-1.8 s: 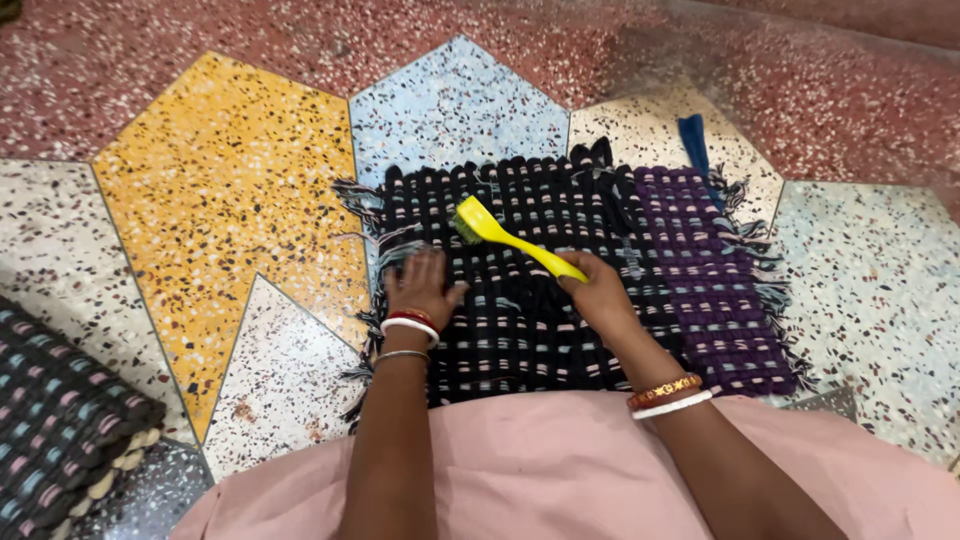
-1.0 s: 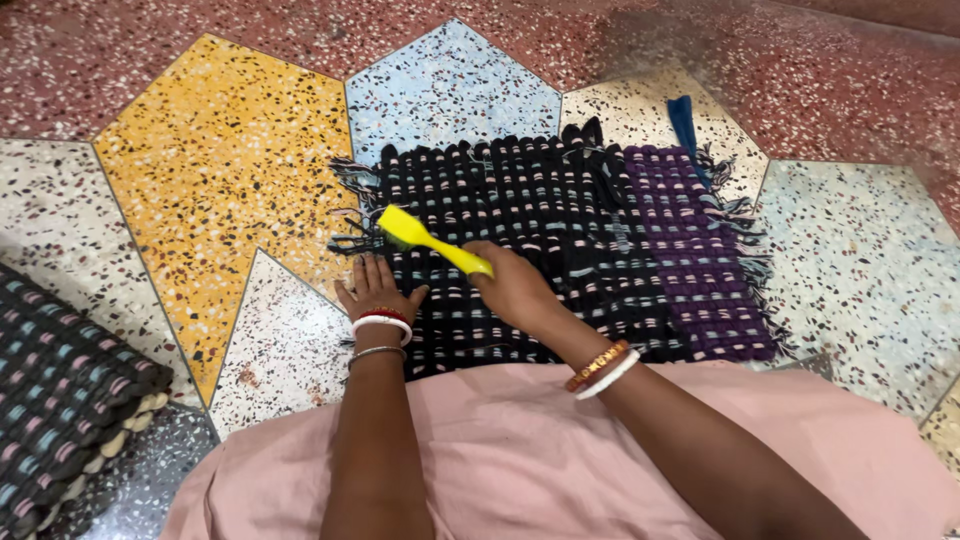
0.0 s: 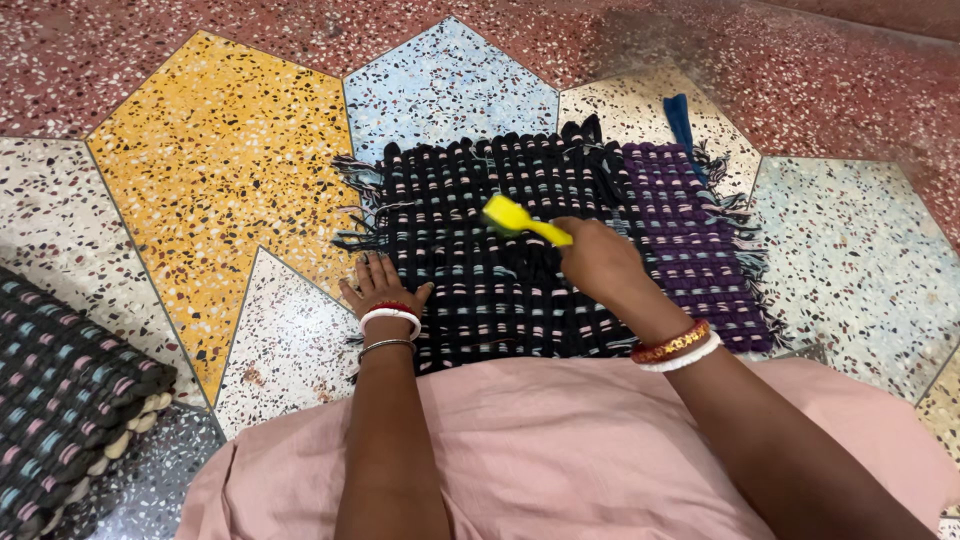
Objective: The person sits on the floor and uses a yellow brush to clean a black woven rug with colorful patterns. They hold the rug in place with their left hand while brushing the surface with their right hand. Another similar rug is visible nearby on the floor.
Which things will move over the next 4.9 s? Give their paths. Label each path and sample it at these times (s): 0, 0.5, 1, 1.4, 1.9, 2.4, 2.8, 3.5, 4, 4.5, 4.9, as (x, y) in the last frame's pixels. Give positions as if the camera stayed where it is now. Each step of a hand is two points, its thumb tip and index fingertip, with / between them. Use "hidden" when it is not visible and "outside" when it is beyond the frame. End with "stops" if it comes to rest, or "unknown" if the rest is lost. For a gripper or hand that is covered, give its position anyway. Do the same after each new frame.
yellow scrub brush: (528, 224) (451, 232) (552, 231) (549, 234) (533, 242) (598, 231) (607, 234) (634, 226) (585, 242) (627, 219) (722, 212)
left hand: (428, 284)/(383, 256) (429, 286)/(384, 256) (442, 270)/(397, 240) (499, 274)/(458, 233) (491, 290)/(450, 253) (490, 290)/(450, 254) (488, 291)/(448, 254) (487, 289)/(446, 253) (531, 272)/(491, 238) (544, 291)/(506, 243) (542, 291)/(504, 244)
right hand: (564, 246)/(555, 220) (495, 263)/(483, 233) (594, 261)/(582, 232) (588, 260)/(578, 236) (572, 270)/(557, 242) (636, 260)/(618, 231) (653, 256)/(637, 231) (674, 248)/(668, 224) (636, 261)/(618, 236) (681, 241)/(668, 218) (766, 226)/(763, 215)

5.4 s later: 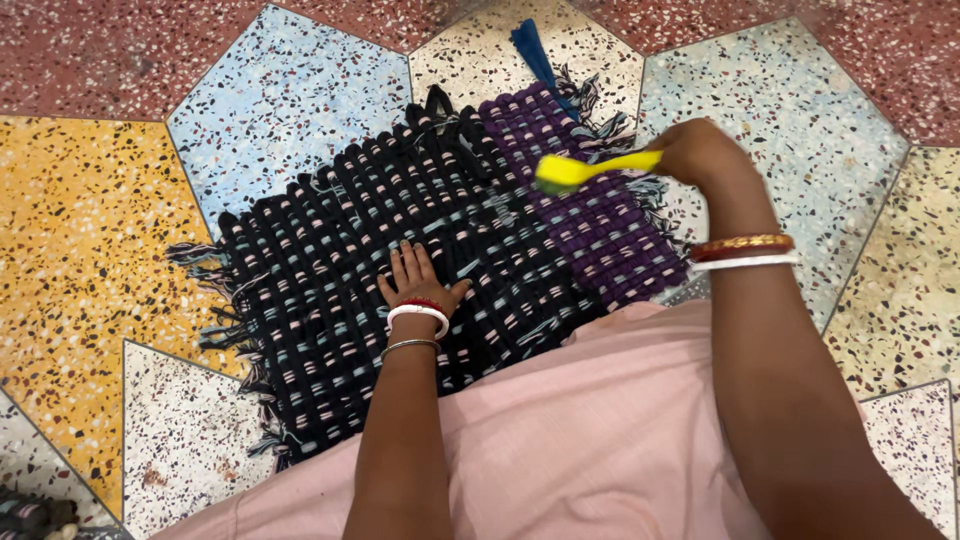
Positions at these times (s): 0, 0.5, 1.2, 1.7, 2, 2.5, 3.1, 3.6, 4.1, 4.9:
yellow scrub brush: (597, 168) (623, 157) (610, 119) (418, 216) (304, 277) (374, 238) (358, 246) (285, 292) (427, 226) (414, 229)
left hand: (468, 283)/(415, 244) (466, 283)/(415, 244) (464, 282)/(418, 242) (356, 314)/(311, 282) (326, 331)/(273, 299) (337, 322)/(269, 303) (336, 318)/(270, 304) unknown
right hand: (653, 172)/(645, 154) (670, 160)/(671, 150) (662, 141)/(649, 124) (469, 231)/(456, 204) (351, 292)/(341, 263) (420, 257)/(412, 235) (417, 267)/(405, 247) (336, 303)/(327, 272) (473, 242)/(465, 215) (460, 245)/(450, 219)

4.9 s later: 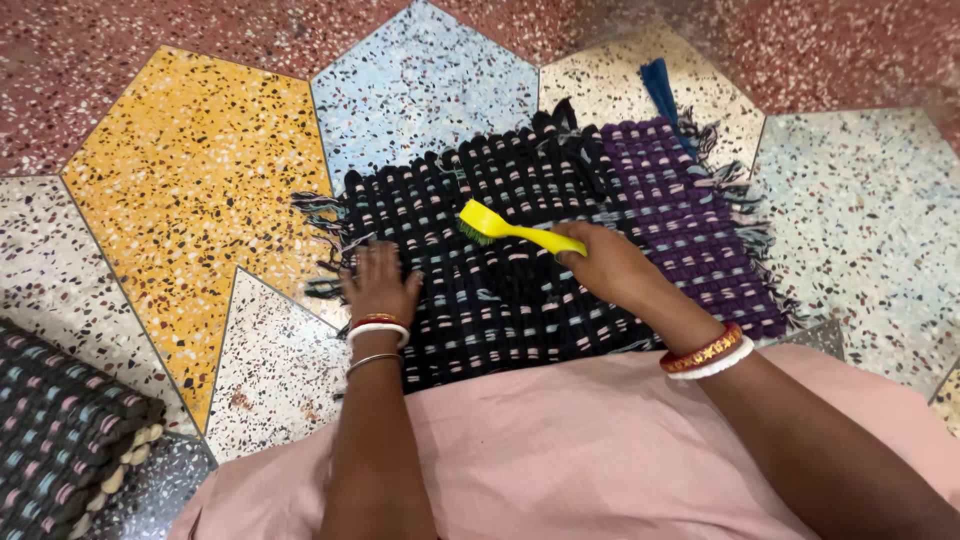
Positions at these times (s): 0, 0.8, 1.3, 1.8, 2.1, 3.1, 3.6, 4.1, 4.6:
yellow scrub brush: (521, 231) (448, 242) (497, 233) (399, 257) (505, 225) (512, 228) (540, 212) (615, 193) (591, 204)
left hand: (417, 272)/(383, 243) (401, 283)/(349, 267) (401, 282)/(350, 268) (401, 280)/(349, 266) (394, 280)/(341, 266) (486, 268)/(433, 230) stops
right hand: (563, 256)/(556, 229) (498, 267)/(489, 240) (542, 257)/(533, 229) (452, 283)/(440, 252) (554, 252)/(545, 223) (554, 257)/(557, 234) (580, 239)/(584, 216) (656, 212)/(663, 192) (640, 222)/(641, 208)

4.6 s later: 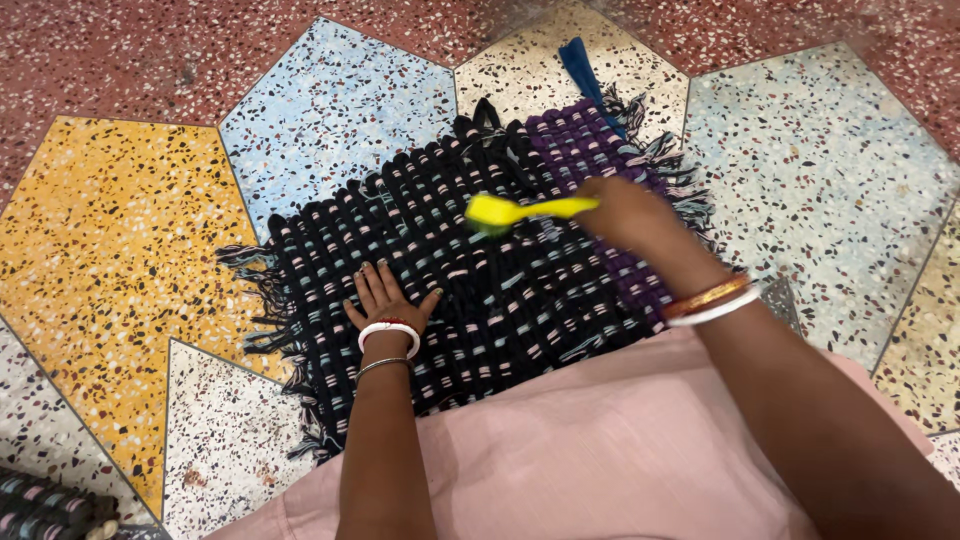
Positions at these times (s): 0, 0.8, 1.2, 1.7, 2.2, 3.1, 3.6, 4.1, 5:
yellow scrub brush: (530, 210) (541, 202) (523, 211) (490, 219) (573, 179) (492, 222) (570, 180) (567, 186) (595, 158)
left hand: (437, 291)/(379, 262) (436, 290)/(376, 261) (491, 268)/(443, 233) (465, 278)/(416, 240) (450, 285)/(400, 250) (449, 283)/(399, 249) (452, 284)/(400, 250) (449, 284)/(397, 251) (494, 270)/(457, 230)
right hand: (581, 222)/(581, 206) (589, 213)/(588, 192) (568, 222)/(567, 200) (528, 240)/(527, 220) (616, 195)/(610, 177) (548, 237)/(543, 211) (615, 196)/(618, 175) (610, 202)/(611, 184) (640, 179)/(644, 161)

